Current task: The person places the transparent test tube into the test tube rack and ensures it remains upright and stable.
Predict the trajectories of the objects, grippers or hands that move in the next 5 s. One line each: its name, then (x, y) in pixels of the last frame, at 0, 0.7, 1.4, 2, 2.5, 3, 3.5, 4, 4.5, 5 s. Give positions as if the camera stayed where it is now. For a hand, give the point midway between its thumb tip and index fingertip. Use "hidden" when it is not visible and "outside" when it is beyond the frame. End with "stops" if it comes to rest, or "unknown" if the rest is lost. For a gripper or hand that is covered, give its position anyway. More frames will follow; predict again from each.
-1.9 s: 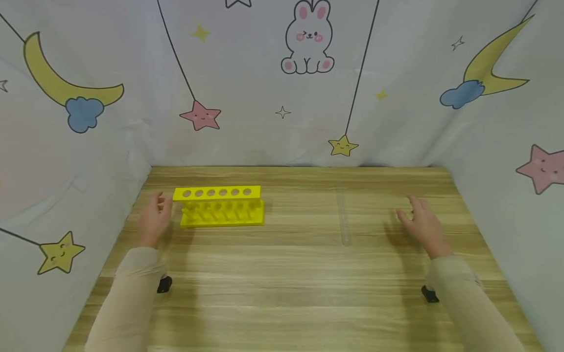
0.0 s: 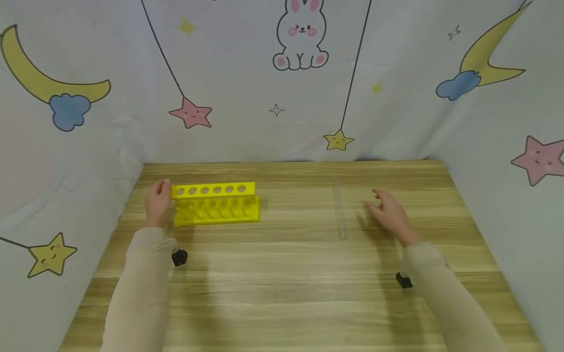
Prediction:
left hand: (163, 179) (168, 176) (172, 182) stops
right hand: (364, 196) (355, 194) (350, 193) (345, 192) (341, 192) (338, 192) (338, 192) (336, 192) stops

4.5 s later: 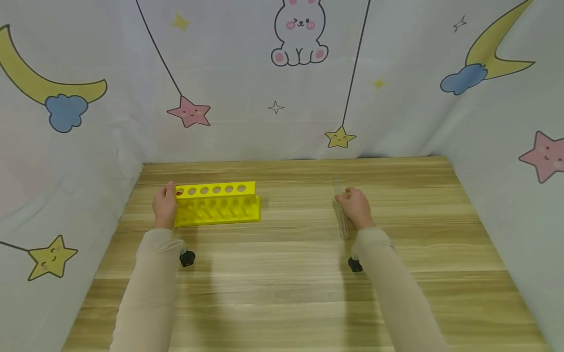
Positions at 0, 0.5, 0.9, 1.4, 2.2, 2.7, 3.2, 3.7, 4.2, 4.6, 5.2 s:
transparent test tube: (341, 206) (341, 206) (342, 207) (341, 206) (343, 207) (343, 204) (342, 200) (341, 195) (340, 191) (340, 188) (339, 185)
right hand: (335, 193) (334, 193) (333, 195) (332, 196) (334, 196) (334, 192) (332, 188) (332, 184) (332, 182) (332, 178) (330, 175)

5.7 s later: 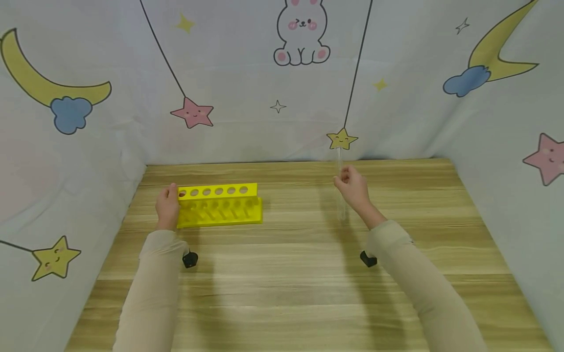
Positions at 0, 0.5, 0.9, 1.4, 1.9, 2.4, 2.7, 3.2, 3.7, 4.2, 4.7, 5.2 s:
transparent test tube: (340, 183) (338, 181) (336, 180) (333, 177) (330, 174) (326, 171) (324, 169) (319, 165) (312, 163) (303, 162) (294, 162) (286, 160)
right hand: (331, 174) (327, 173) (325, 173) (321, 172) (318, 169) (314, 167) (312, 166) (306, 162) (299, 160) (290, 160) (282, 161) (276, 160)

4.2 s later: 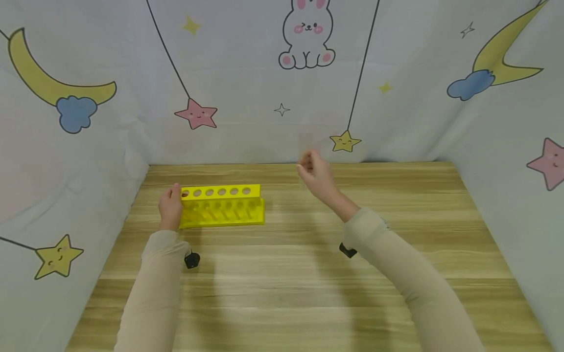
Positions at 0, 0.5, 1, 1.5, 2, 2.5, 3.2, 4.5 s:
transparent test tube: (307, 164) (298, 164) (290, 162) (283, 160) (274, 160) (268, 159) (260, 157) (245, 159)
right hand: (294, 162) (286, 163) (280, 162) (273, 161) (266, 160) (259, 160) (252, 158) (238, 161)

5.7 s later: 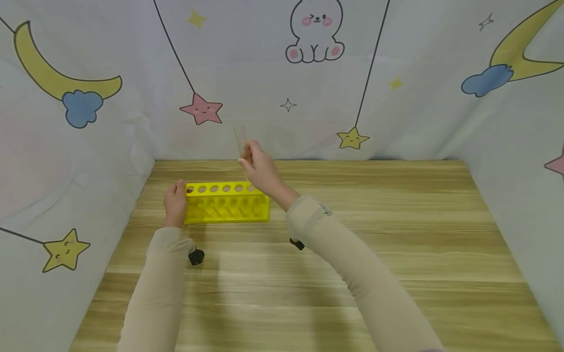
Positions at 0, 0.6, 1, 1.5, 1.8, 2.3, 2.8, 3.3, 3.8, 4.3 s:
transparent test tube: (246, 156) (243, 161) (244, 164) (245, 165) (246, 167) (247, 171) (248, 175) (250, 179) (250, 180) (250, 183)
right hand: (237, 156) (235, 161) (235, 164) (236, 164) (237, 167) (238, 170) (239, 173) (240, 175) stops

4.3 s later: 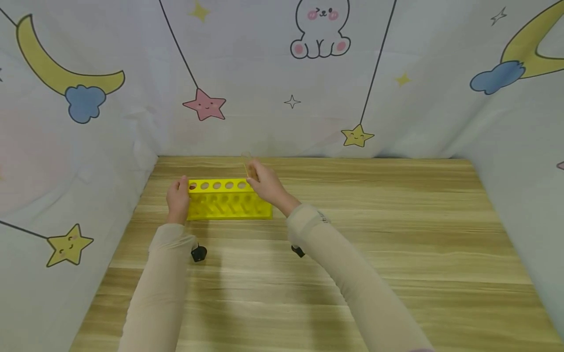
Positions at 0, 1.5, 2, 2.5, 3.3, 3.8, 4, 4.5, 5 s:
right hand: (244, 176) (244, 178) (244, 178) (246, 177) (262, 180) (274, 186) (278, 189) (288, 193) (298, 196)

